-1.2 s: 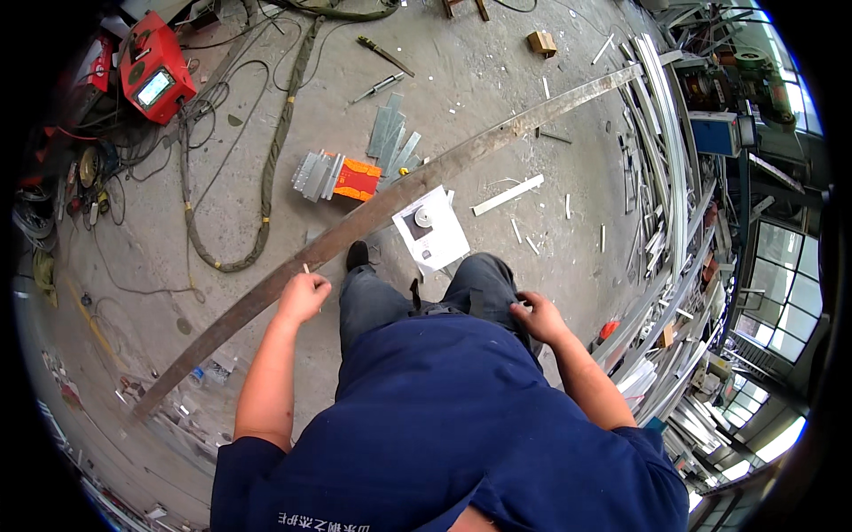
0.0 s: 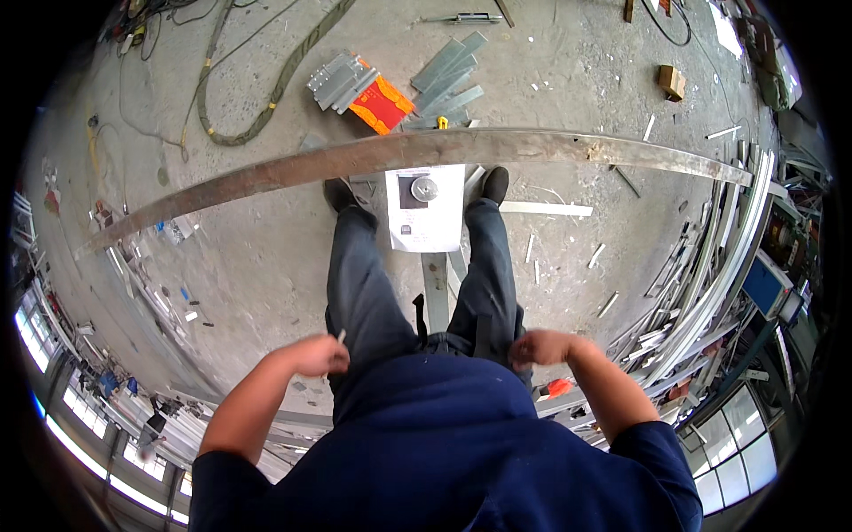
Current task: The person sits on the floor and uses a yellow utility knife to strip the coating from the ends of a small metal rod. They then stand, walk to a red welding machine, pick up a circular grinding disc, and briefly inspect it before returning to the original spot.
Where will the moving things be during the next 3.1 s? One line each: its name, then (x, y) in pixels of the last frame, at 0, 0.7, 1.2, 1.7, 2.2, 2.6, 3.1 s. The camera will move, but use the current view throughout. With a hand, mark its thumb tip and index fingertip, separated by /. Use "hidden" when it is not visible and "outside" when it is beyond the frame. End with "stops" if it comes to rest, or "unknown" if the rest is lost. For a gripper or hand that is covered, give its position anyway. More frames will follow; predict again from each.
white printed paper sheet: (425, 207) (425, 207) (425, 207) (423, 194) (390, 220) (415, 144) (434, 113)
round silver metal disc: (423, 189) (423, 189) (423, 189) (422, 185) (467, 212) hidden hidden
white cigarette: (342, 335) (415, 258) (467, 202) (440, 161) (483, 183) hidden hidden
left hand: (342, 370)/(342, 369) (421, 246)/(425, 245) (393, 228)/(385, 222) (403, 192)/(401, 189) (371, 205)/(370, 201) (387, 149)/(392, 137) (397, 138)/(376, 97)
right hand: (516, 365)/(512, 363) (423, 220)/(406, 221) (459, 215)/(457, 208) (424, 195)/(433, 177) (471, 221)/(480, 201) (467, 158)/(479, 141) (475, 106)/(479, 101)

